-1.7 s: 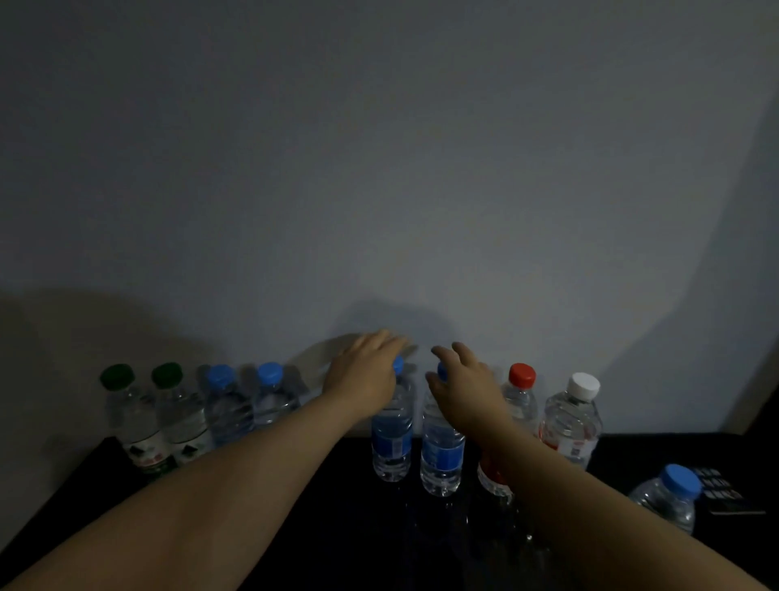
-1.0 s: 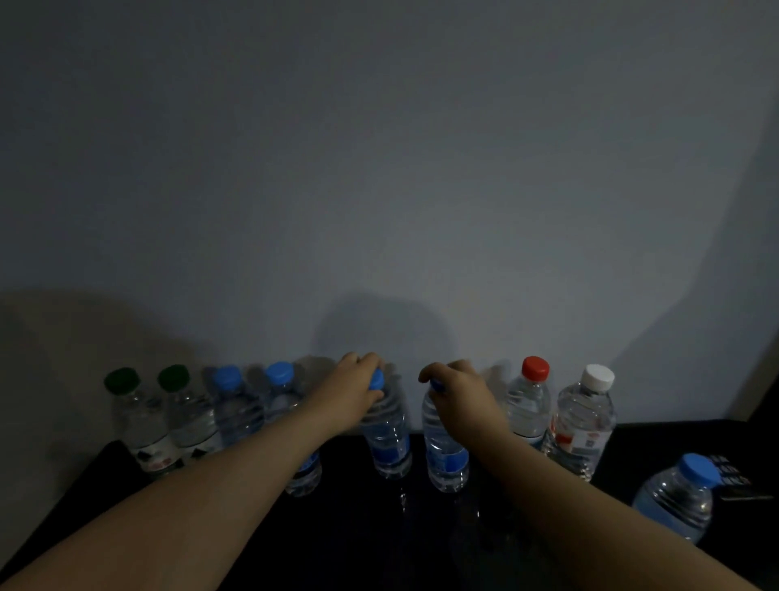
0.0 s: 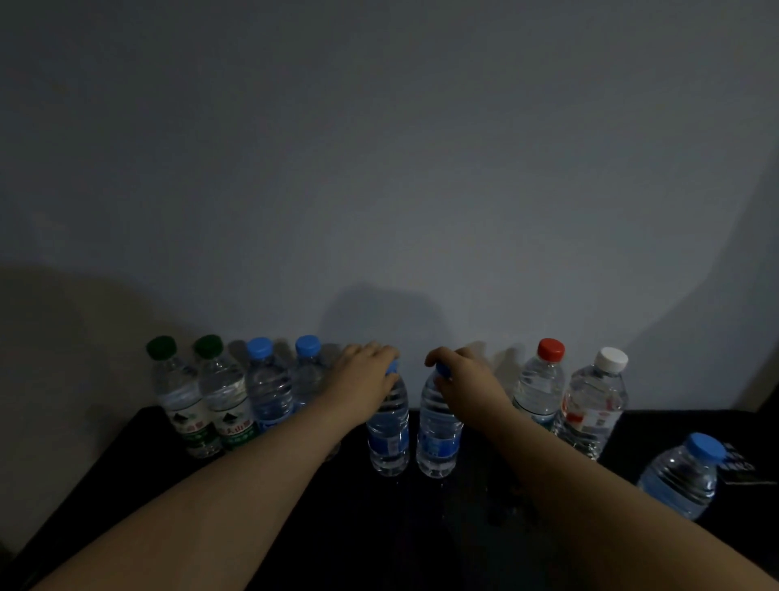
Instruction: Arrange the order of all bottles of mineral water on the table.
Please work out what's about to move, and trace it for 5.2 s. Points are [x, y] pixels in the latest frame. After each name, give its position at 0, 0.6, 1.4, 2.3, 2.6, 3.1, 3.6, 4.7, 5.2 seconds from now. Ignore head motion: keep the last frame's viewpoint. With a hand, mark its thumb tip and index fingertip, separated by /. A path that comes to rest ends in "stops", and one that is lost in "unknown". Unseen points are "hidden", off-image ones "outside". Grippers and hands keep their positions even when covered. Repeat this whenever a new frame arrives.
blue-capped water bottle: [388, 422] [382, 423] [385, 427] [359, 391] [357, 397] [356, 403] stops
blue-capped water bottle: [439, 424] [438, 422] [439, 423] [414, 409] [402, 406] stops
left hand: [396, 367]/[397, 347] [386, 361]/[379, 359] [394, 380]/[381, 357] [371, 348]/[365, 335] [367, 353]/[367, 333] [365, 357]/[369, 337] [361, 353]/[365, 325] stops
right hand: [436, 370]/[425, 356] [431, 367]/[421, 352] [434, 370]/[423, 355] [408, 359]/[396, 344] [397, 354]/[384, 340] [394, 356]/[381, 342] [379, 354]/[383, 339] [389, 354]/[385, 335] [388, 358]/[387, 337]

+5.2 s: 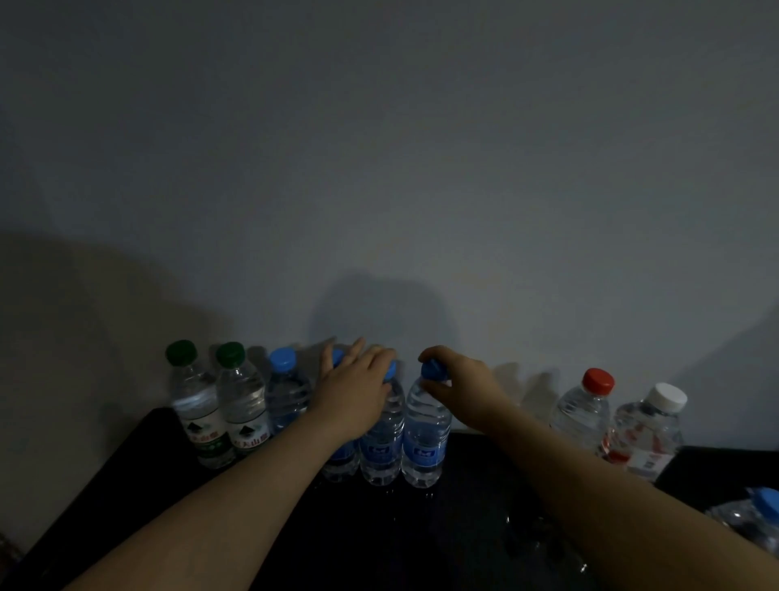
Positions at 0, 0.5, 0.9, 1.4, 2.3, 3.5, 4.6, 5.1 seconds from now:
red-capped water bottle: [579, 423] [579, 423] [579, 423] [579, 423] [590, 450] [557, 473] [495, 433] [486, 433]
white-capped water bottle: [641, 441] [641, 441] [641, 441] [641, 441] [653, 464] [659, 465] [584, 447] [557, 439]
left hand: [389, 373]/[392, 339] [398, 372]/[402, 330] [409, 395]/[419, 357] [553, 437]/[558, 402] [593, 393]/[610, 376] [580, 404]/[552, 395] [502, 387]/[497, 366] [487, 387]/[492, 365]
right hand: [420, 379]/[418, 355] [422, 388]/[419, 348] [442, 414]/[446, 369] [605, 460]/[601, 431] [663, 414]/[638, 368] [667, 418]/[640, 374] [568, 386]/[555, 361] [541, 383]/[524, 360]

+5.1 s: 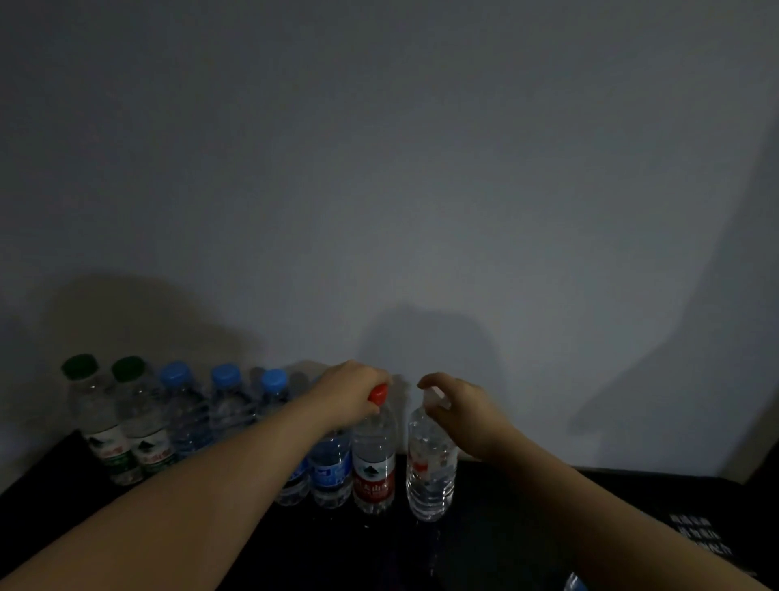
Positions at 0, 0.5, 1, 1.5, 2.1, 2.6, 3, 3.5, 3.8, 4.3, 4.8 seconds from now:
small blue-capped water bottle: [576, 581] [576, 581] [576, 581] [576, 581] [576, 581] [576, 581] outside [598, 585] [513, 529] [466, 481] [463, 479]
left hand: [378, 404]/[390, 382] [389, 400]/[392, 367] [388, 395]/[391, 368] [387, 394]/[392, 368] [394, 396]/[400, 363] [502, 480]/[507, 448] [527, 537]/[526, 503] [481, 505]/[484, 478] [432, 427]/[436, 382] [429, 442]/[428, 378] [431, 449]/[429, 376]
right hand: [427, 399]/[417, 376] [417, 402]/[423, 379] [424, 406]/[414, 385] [416, 405]/[407, 384] [429, 410]/[426, 369] [579, 472]/[574, 446] [613, 542]/[611, 506] [591, 529]/[574, 497] [525, 481]/[511, 461] [472, 441]/[462, 424] [466, 442]/[452, 418]

